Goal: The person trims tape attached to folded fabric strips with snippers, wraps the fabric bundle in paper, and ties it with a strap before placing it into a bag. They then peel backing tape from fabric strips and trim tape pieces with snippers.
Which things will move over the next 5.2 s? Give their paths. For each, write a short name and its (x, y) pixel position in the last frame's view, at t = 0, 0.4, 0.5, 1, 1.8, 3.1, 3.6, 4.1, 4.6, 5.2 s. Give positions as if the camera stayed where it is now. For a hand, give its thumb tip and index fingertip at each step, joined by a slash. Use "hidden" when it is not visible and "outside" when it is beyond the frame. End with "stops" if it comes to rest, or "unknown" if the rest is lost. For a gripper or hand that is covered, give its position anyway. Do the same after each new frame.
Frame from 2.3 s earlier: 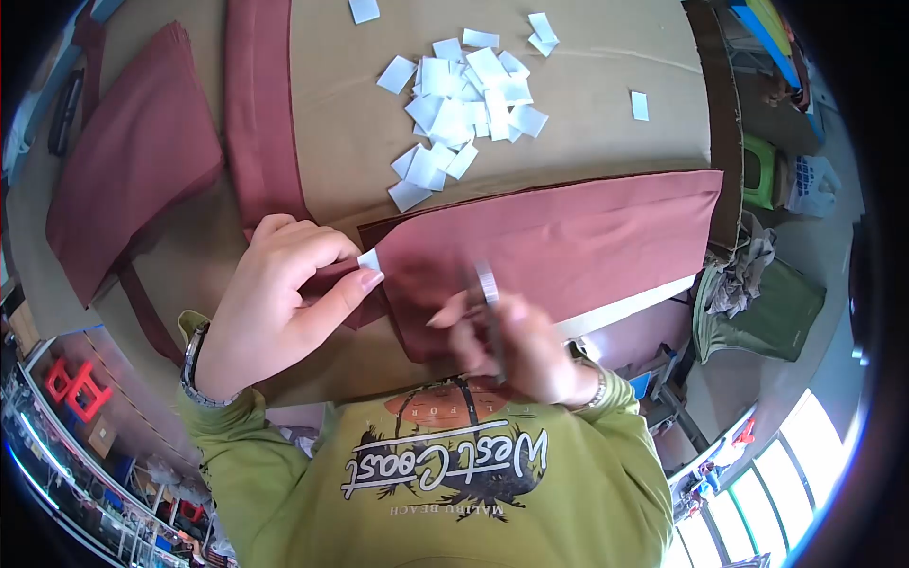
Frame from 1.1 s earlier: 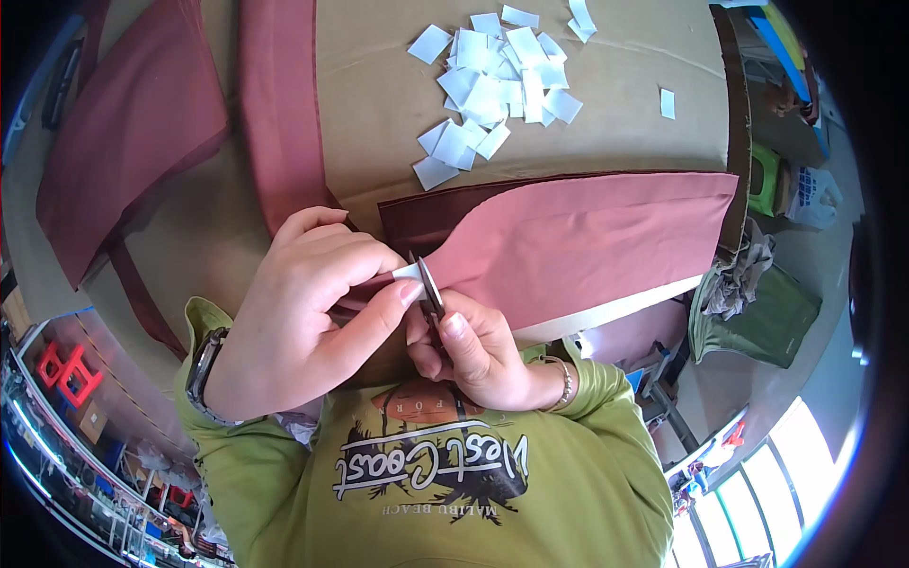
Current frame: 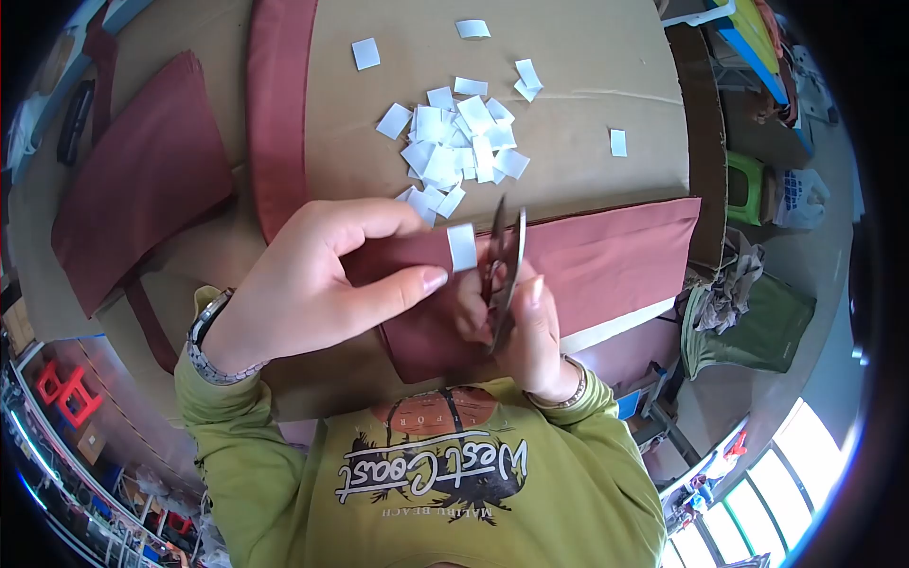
metal thread snippers: (504, 270) (473, 284) (473, 283) (472, 284) (505, 311) (714, 237) (728, 252) (411, 346) (404, 331) (405, 334)
maroon fabric panel with white tape: (280, 156) (286, 175) (285, 176) (287, 176) (290, 167) (540, 282) stops
maroon fabric panel with white tape: hidden hidden hidden hidden hidden (311, 145) (308, 150) (304, 177) (304, 184) (301, 187)
left hand: (425, 293)/(424, 272) (424, 292)/(433, 276) (423, 291)/(433, 276) (432, 288)/(436, 270) (417, 320)/(419, 290) (347, 334)/(337, 330) (344, 294)/(337, 289) (358, 309)/(358, 315) (371, 321)/(373, 326) (368, 327)/(371, 332)
right hand: (484, 282)/(458, 279) (484, 287)/(432, 301) (484, 287)/(432, 301) (479, 285)/(435, 305) (477, 313)/(448, 310) (701, 220)/(698, 215) (721, 226)/(726, 216) (425, 346)/(384, 363) (418, 337)/(380, 353) (413, 344)/(387, 362)

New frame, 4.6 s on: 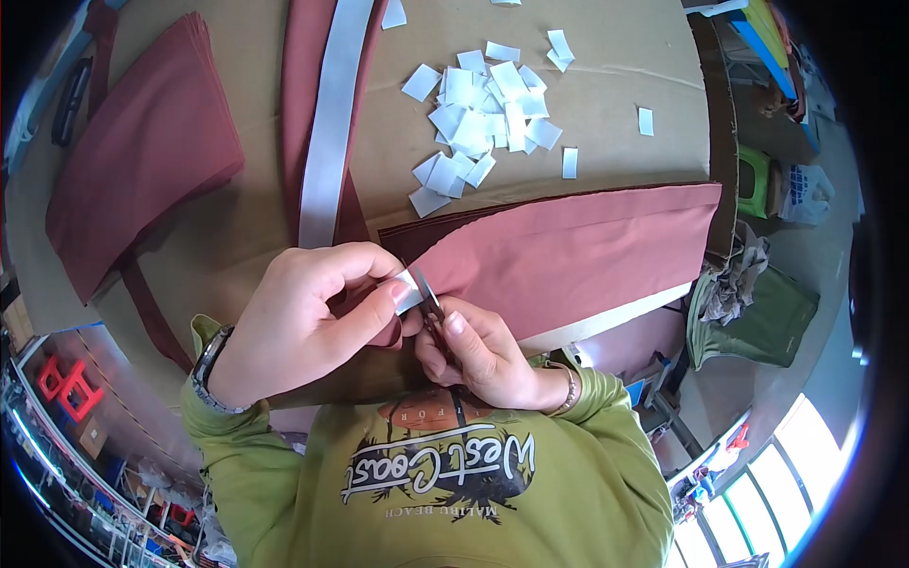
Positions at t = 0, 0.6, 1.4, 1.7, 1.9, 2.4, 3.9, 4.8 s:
metal thread snippers: (430, 307) (431, 310) (574, 237) (494, 269) (487, 273) (475, 250) (729, 203) (437, 321)
maroon fabric panel with white tape: (568, 260) (567, 261) (601, 250) (601, 250) (601, 250) (601, 250) hidden hidden
maroon fabric panel with white tape: (324, 142) (321, 145) (334, 97) (333, 93) (330, 103) (326, 99) (556, 261) (564, 261)
maroon fabric panel with white tape: hidden hidden hidden hidden hidden hidden (381, 98) (370, 126)
left hand: (397, 294)/(398, 301) (394, 301)/(396, 307) (460, 258)/(451, 250) (450, 241)/(447, 227) (450, 263)/(451, 245) (432, 263)/(438, 238) (368, 303)/(366, 289) (385, 300)/(393, 297)
right hand: (445, 313)/(403, 331) (441, 322)/(410, 342) (549, 251)/(504, 248) (504, 265)/(446, 281) (498, 271)/(441, 284) (489, 263)/(453, 275) (719, 198)/(717, 199) (456, 324)/(408, 343)

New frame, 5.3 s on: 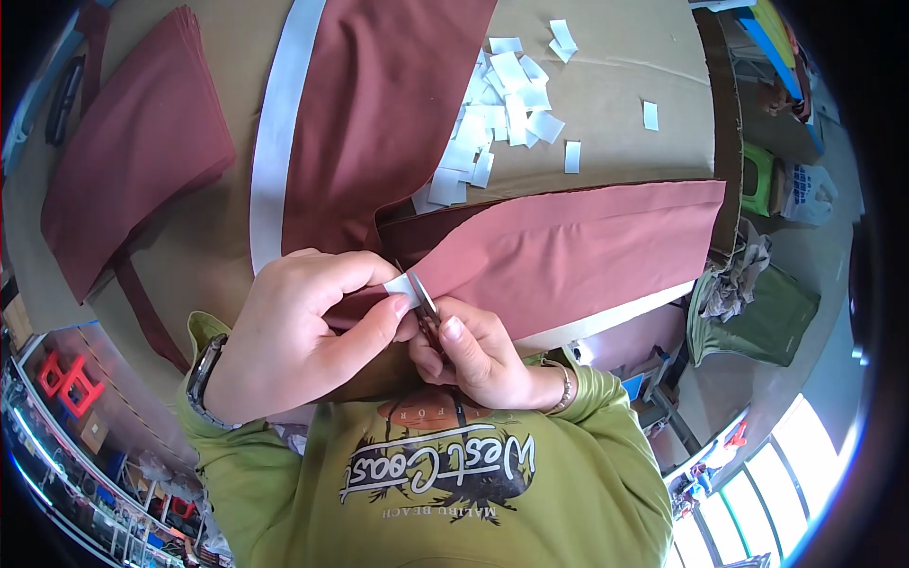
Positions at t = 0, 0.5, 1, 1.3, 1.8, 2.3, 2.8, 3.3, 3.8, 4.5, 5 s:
metal thread snippers: (425, 305) (470, 288) (525, 255) (514, 250) (505, 248) (552, 433) (693, 304) (729, 254) (741, 237) (423, 316) (422, 306)
maroon fabric panel with white tape: (568, 260) (613, 243) (613, 243) (613, 243) (613, 243) (613, 243) (613, 243) (613, 243) hidden hidden hidden
maroon fabric panel with white tape: (362, 128) (371, 115) (396, 48) (387, 67) (382, 69) (369, 137) (558, 446) (564, 272) (560, 256) (567, 267) (560, 264)
maroon fabric panel with white tape: hidden hidden hidden hidden hidden hidden (303, 124) (338, 54) (337, 72) (333, 116) (332, 122)
left hand: (391, 313)/(394, 305) (401, 320)/(408, 304) (443, 212)/(452, 200) (466, 244)/(468, 230) (448, 241)/(459, 232) (298, 280)/(352, 202) (356, 505)/(365, 462) (367, 293)/(364, 272) (359, 267)/(375, 252) (371, 296)/(406, 227) (380, 298)/(407, 213)
right hand: (441, 320)/(399, 334) (454, 317)/(434, 307) (518, 252)/(473, 261) (523, 254)/(464, 268) (510, 254)/(456, 266) (494, 395)/(480, 386) (684, 449)/(678, 443) (720, 235)/(717, 229) (730, 202)/(734, 197) (442, 316)/(393, 326) (438, 313)/(390, 321)

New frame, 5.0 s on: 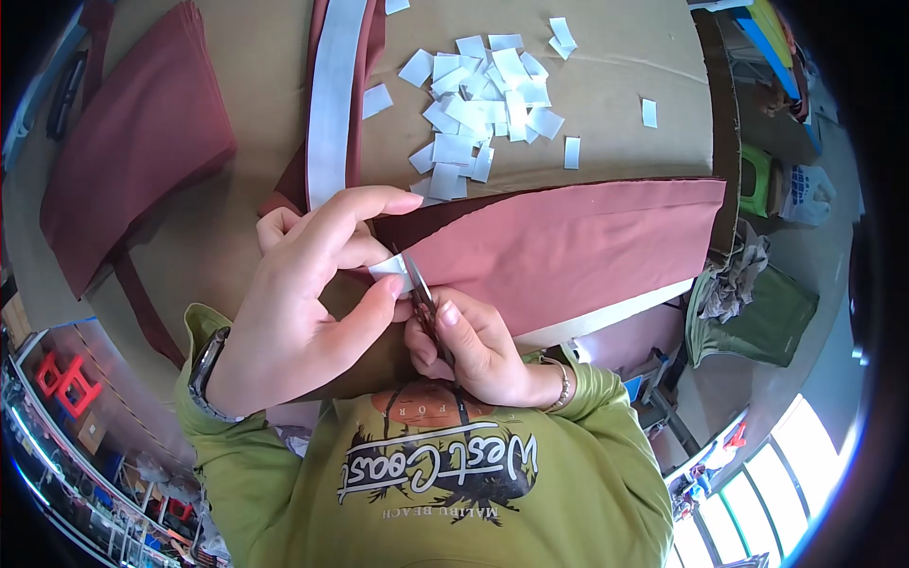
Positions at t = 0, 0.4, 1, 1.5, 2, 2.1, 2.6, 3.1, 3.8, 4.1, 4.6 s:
metal thread snippers: (423, 300) (425, 301) (424, 300) (548, 233) (502, 250) (497, 244) (494, 238) (519, 214) (752, 313) (727, 233) (737, 204)
maroon fabric panel with white tape: (561, 256) (561, 256) (612, 241) (612, 241) (612, 241) (612, 241) (612, 241) (612, 241) (612, 241) (612, 241) hidden
maroon fabric panel with white tape: (335, 114) (340, 114) (344, 113) (352, 73) (357, 70) (363, 75) (371, 79) (368, 76) (561, 327) (523, 245) (540, 251)
maroon fabric panel with white tape: hidden hidden hidden hidden hidden hidden hidden hidden (298, 89) (325, 41) (337, 81)
left hand: (381, 289)/(409, 205) (382, 294)/(412, 202) (381, 295)/(408, 204) (436, 264)/(476, 167) (436, 222)/(444, 190) (439, 229)/(448, 198) (442, 240)/(452, 210) (439, 244)/(449, 191) (374, 386)/(375, 329) (353, 236)/(352, 213) (359, 259)/(367, 250)
right hand: (439, 306)/(391, 315) (438, 307)/(391, 316) (437, 310)/(396, 326) (492, 243)/(489, 235) (503, 241)/(457, 256) (504, 239)/(452, 255) (495, 238)/(456, 260) (488, 233)/(466, 239) (728, 304)/(731, 290) (718, 219)/(713, 219) (717, 190)/(722, 194)

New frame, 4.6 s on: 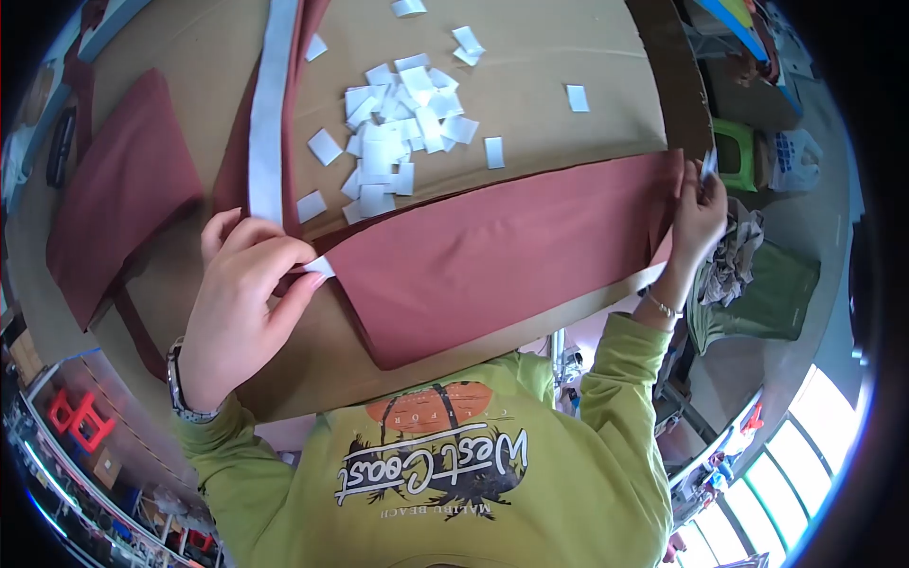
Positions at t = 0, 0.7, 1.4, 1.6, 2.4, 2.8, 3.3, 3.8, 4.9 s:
metal thread snippers: (706, 176) (458, 309) (369, 309) (367, 309) (413, 258) (437, 222) (402, 244) (404, 237) (699, 251)
maroon fabric panel with white tape: (504, 256) (508, 250) (510, 255) (512, 256) (546, 240) stops
maroon fabric panel with white tape: (266, 128) (260, 145) (264, 156) (263, 160) (275, 139) (285, 106) (276, 107) (274, 106) (475, 285)
left hand: (303, 278)/(307, 269) (314, 287)/(308, 282) (322, 303)/(321, 299) (323, 301)/(322, 297) (334, 315)/(342, 280) (330, 265)/(347, 212) (332, 252)/(349, 158) (334, 257)/(344, 155) (302, 276)/(291, 229)
right hand: (681, 165)/(689, 168) (459, 325)/(412, 313) (376, 310)/(343, 330) (374, 311)/(344, 333) (374, 284)/(363, 282) (415, 234)/(391, 227) (408, 242)/(367, 262) (404, 241)/(372, 263) (678, 247)/(673, 241)

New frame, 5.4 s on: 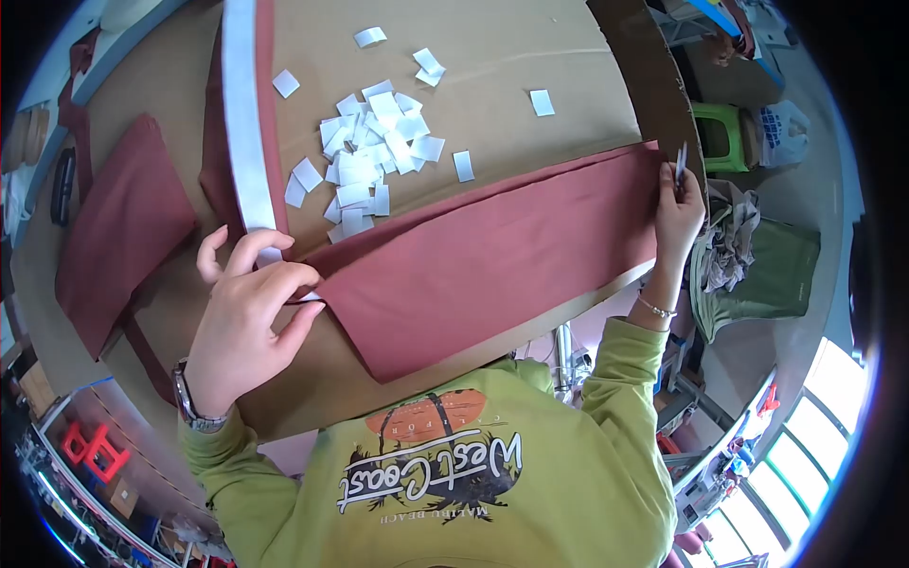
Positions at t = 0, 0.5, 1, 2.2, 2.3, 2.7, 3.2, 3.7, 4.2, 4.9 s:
metal thread snippers: (680, 170) (677, 162) (632, 201) (367, 343) (359, 331) (353, 322) (385, 291) (422, 227) (386, 265) (388, 243)
maroon fabric panel with white tape: (497, 263) (489, 263) (459, 271) (463, 264) (461, 264) (465, 264) (510, 237) stops
maroon fabric panel with white tape: (244, 128) (252, 135) (248, 156) (257, 186) (254, 182) (253, 189) (250, 180) (252, 129) (253, 135) (247, 138)
left hand: (304, 304)/(302, 297) (311, 296)/(297, 299) (305, 290)/(293, 279) (314, 311)/(311, 313) (315, 315)/(307, 318) (312, 314)/(302, 318) (293, 309)/(301, 293) (332, 261)/(322, 141) (325, 261)/(295, 142) (320, 268)/(290, 149)
right hand: (663, 169)/(664, 170) (660, 159)/(660, 157) (596, 190)/(604, 171) (374, 336)/(339, 358) (371, 329)/(336, 349) (362, 327)/(339, 347) (374, 321)/(358, 335) (374, 258)/(369, 238) (386, 268)/(353, 279) (369, 260)/(349, 258)

